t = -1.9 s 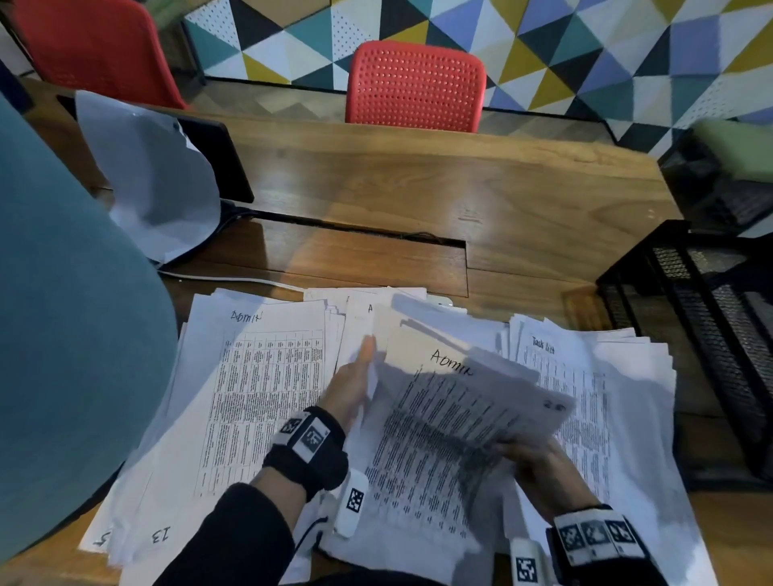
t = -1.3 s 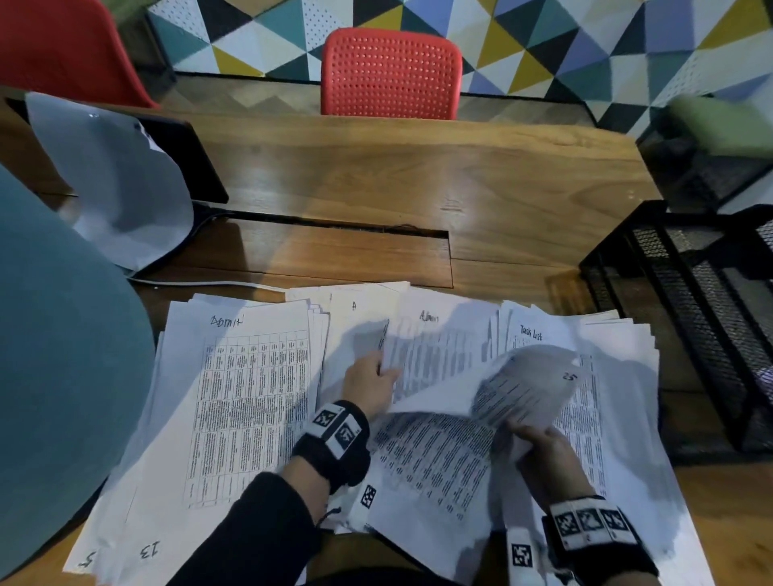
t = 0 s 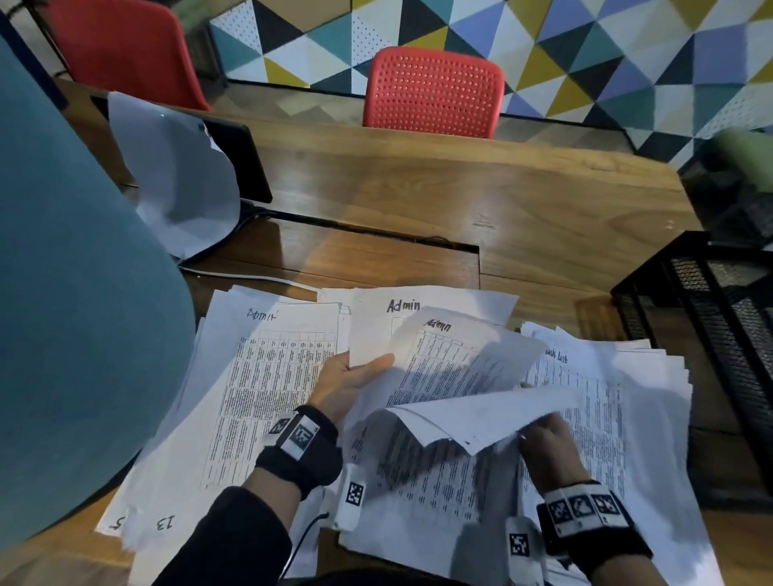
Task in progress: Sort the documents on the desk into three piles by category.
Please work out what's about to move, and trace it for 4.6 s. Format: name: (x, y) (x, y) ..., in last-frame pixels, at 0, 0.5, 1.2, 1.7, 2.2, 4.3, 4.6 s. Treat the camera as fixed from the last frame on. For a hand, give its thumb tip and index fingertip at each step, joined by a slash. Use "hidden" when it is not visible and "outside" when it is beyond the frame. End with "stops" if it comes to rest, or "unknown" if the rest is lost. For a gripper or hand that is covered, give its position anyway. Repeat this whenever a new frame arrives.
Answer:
Admin sheets numbered 25: (441, 435) (438, 445) (282, 410) (252, 408) stops
bunch of Tasklist sheets: hidden hidden (424, 414) (436, 402) (450, 401) (464, 395) (463, 417)
left hand: (394, 362)/(394, 371) (437, 390)/(446, 365) (224, 390)/(219, 372) (401, 421)/(384, 404) (393, 383)/(368, 365) (392, 368)/(387, 364) (381, 343)/(384, 350)
right hand: (503, 413)/(505, 391) (490, 407)/(502, 393) (466, 412)/(496, 435) (481, 399)/(491, 412) (511, 406)/(509, 406) (520, 413)/(520, 416) (522, 426)/(512, 429)

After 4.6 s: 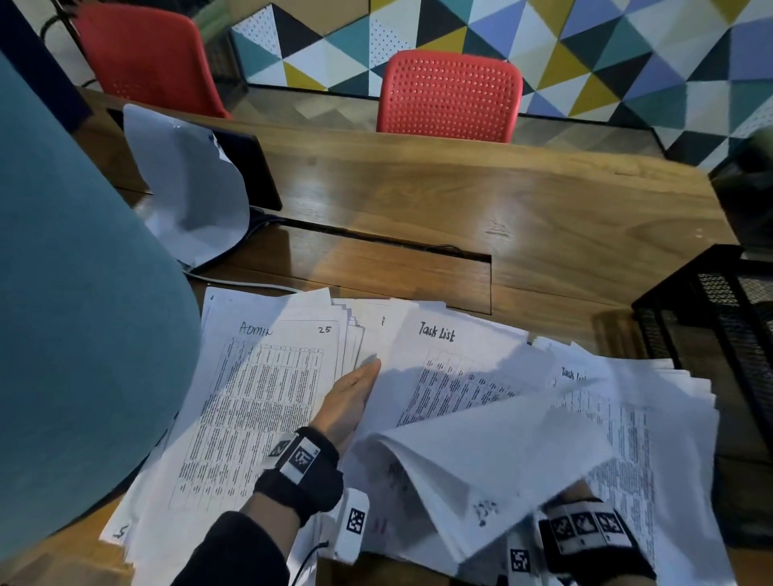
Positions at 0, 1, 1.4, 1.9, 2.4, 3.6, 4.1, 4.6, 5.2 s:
bunch of Tasklist sheets: (465, 441) (614, 485) (630, 476) (630, 476) (630, 476) (630, 476) (630, 476) hidden hidden
Admin sheets numbered 31: hidden (435, 427) (443, 430) (449, 427) (458, 430) (452, 448) (440, 448) (336, 429) (404, 423)
bunch of Admin sheets: hidden (378, 323) (378, 323) (378, 323) (378, 323) (378, 323) (378, 323) (402, 366) (610, 320)
left hand: (383, 359)/(387, 364) (390, 399)/(354, 380) (396, 399)/(389, 390) (383, 411)/(393, 391) (383, 382)/(387, 389) (411, 372)/(413, 352) (418, 399)/(410, 396) (300, 414)/(296, 410) (364, 382)/(361, 382)
right hand: (531, 448)/(520, 451) (580, 422)/(608, 401) (477, 413)/(505, 407) (498, 417)/(499, 405) (518, 405)/(519, 437) (515, 426)/(509, 419) (483, 421)/(482, 405) (417, 392)/(429, 385) (664, 358)/(656, 398)

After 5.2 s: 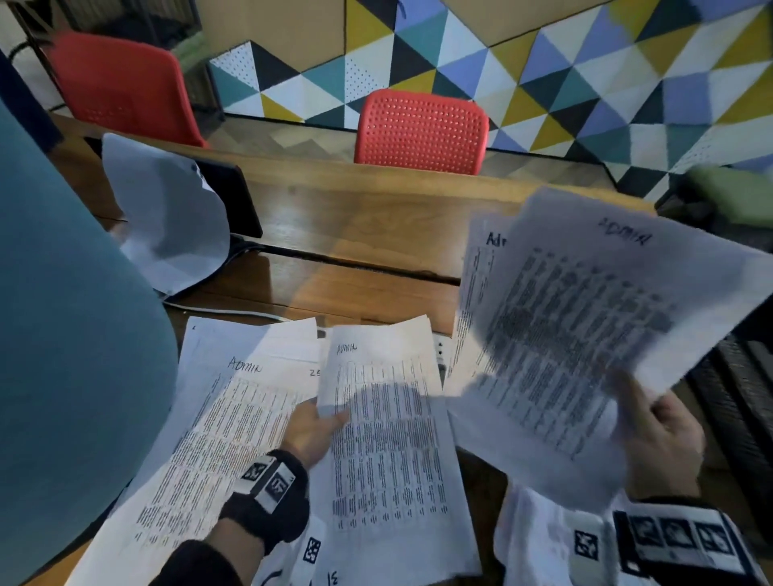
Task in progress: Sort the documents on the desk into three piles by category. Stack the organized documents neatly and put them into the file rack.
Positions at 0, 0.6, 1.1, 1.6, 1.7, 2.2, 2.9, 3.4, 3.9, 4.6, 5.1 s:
stack of Admin papers: (211, 447) (211, 447) (211, 447) (211, 447) (211, 447) (211, 447) (211, 447) (242, 484) (235, 467) (317, 484) (320, 465)
Admin sheets numbered 31: (389, 447) (373, 450) hidden hidden hidden hidden hidden hidden hidden hidden hidden
bunch of Admin sheets: (580, 338) (494, 416) (442, 444) (442, 441) (442, 448) (446, 446) (391, 489) (316, 471) (266, 443) (342, 468) (342, 447)
left hand: (348, 407)/(345, 408) (376, 396)/(335, 374) (367, 400)/(358, 392) (365, 393)/(352, 396) (365, 398)/(346, 381) (356, 397)/(362, 387) (333, 418)/(345, 415) (189, 497)/(150, 483) (195, 499)/(145, 496) (257, 440)/(207, 435) (280, 440)/(232, 425)
right hand: (629, 373)/(625, 411) (538, 422)/(531, 428) (491, 462)/(484, 458) (504, 443)/(501, 443) (502, 443)/(498, 444) (522, 440)/(513, 432) (438, 471)/(445, 435) (371, 452)/(378, 453) (306, 448)/(323, 458) (381, 504)/(392, 499) (367, 496)/(374, 468)

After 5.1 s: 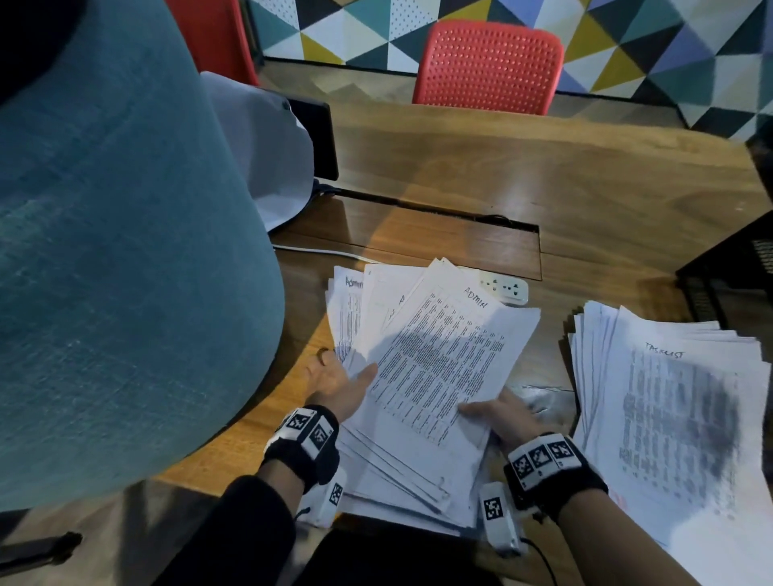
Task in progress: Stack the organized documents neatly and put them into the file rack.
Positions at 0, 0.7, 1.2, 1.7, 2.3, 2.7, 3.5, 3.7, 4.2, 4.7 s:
stack of Admin papers: (423, 381) (491, 382) (575, 272) (521, 265) (512, 301) (504, 298) (501, 309) (515, 295) (516, 305) (522, 287)
left hand: (375, 363)/(328, 350) (445, 379)/(444, 335) (516, 278)/(500, 222) (476, 264)/(466, 230) (422, 260)/(415, 236) (430, 241)/(422, 235) (459, 251)/(430, 240) (451, 258)/(433, 243) (413, 202)/(424, 225) (409, 189)/(417, 215)
right hand: (457, 412)/(459, 391) (533, 403)/(532, 404) (606, 314)/(637, 293) (552, 357)/(586, 342) (626, 338)/(629, 325) (607, 329)/(640, 298) (587, 382)/(605, 343) (618, 327)/(627, 322) (604, 328)/(606, 319) (600, 320)/(615, 302)

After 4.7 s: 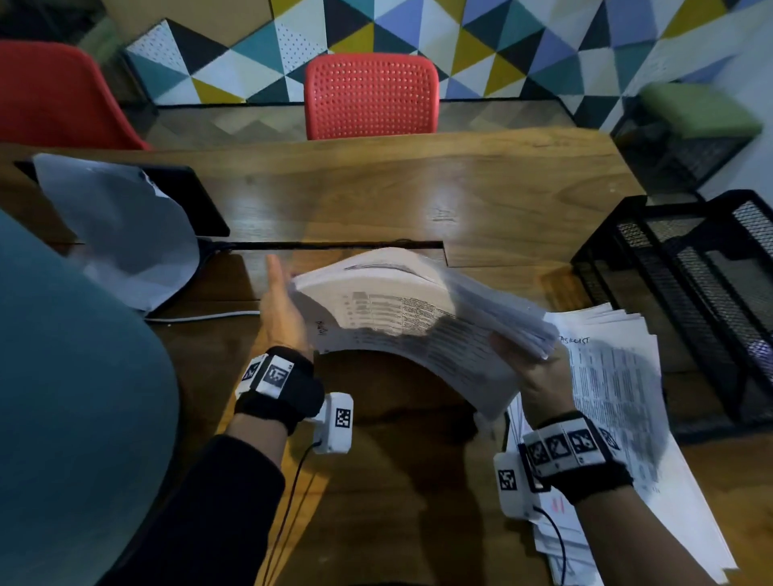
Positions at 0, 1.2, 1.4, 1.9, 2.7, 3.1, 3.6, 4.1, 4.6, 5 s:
stack of Admin papers: (417, 320) (414, 318) (414, 309) (412, 298) (429, 281) (413, 324) (421, 314) (423, 319) (418, 324) (413, 326)
left hand: (272, 252)/(300, 268) (328, 265)/(323, 275) (321, 248)/(307, 252) (353, 273)/(345, 255) (391, 300)/(377, 279) (375, 315)/(357, 291) (349, 197)/(339, 220) (384, 274)/(344, 232) (379, 313)/(361, 285) (374, 323)/(359, 301)
right hand: (490, 342)/(502, 319) (513, 317)/(521, 300) (519, 306)/(515, 302) (490, 314)/(504, 302) (463, 331)/(461, 321) (479, 287)/(537, 230) (466, 316)/(499, 251) (484, 290)/(477, 287) (486, 289)/(540, 233) (484, 280)/(505, 234)

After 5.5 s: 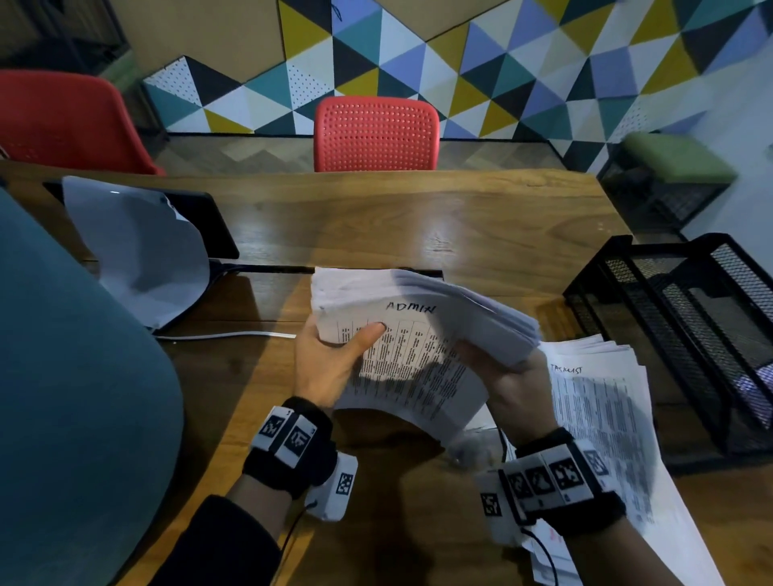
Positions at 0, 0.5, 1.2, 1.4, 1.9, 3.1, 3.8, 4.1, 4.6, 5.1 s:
stack of Admin papers: (417, 348) (428, 356) (433, 365) (438, 361) (400, 333) outside (708, 340) (725, 337) stops
stack of Tasklist papers: (610, 441) (610, 441) (610, 441) (610, 441) (610, 441) (610, 441) (610, 441) (602, 463) (577, 469) (466, 434)
left hand: (378, 326)/(357, 305) (381, 271)/(334, 264) (442, 259)/(402, 220) (468, 390)/(465, 309) (399, 245)/(381, 249) (524, 405)/(508, 411) (554, 434)/(536, 438) (545, 454)/(535, 425) (551, 463)/(520, 455) (428, 477)/(409, 431)
right hand: (461, 345)/(464, 328) (456, 381)/(465, 352) (444, 382)/(452, 362) (442, 380)/(456, 354) (480, 392)/(473, 389) outside outside outside (644, 494)/(645, 494) (490, 461)/(488, 451)

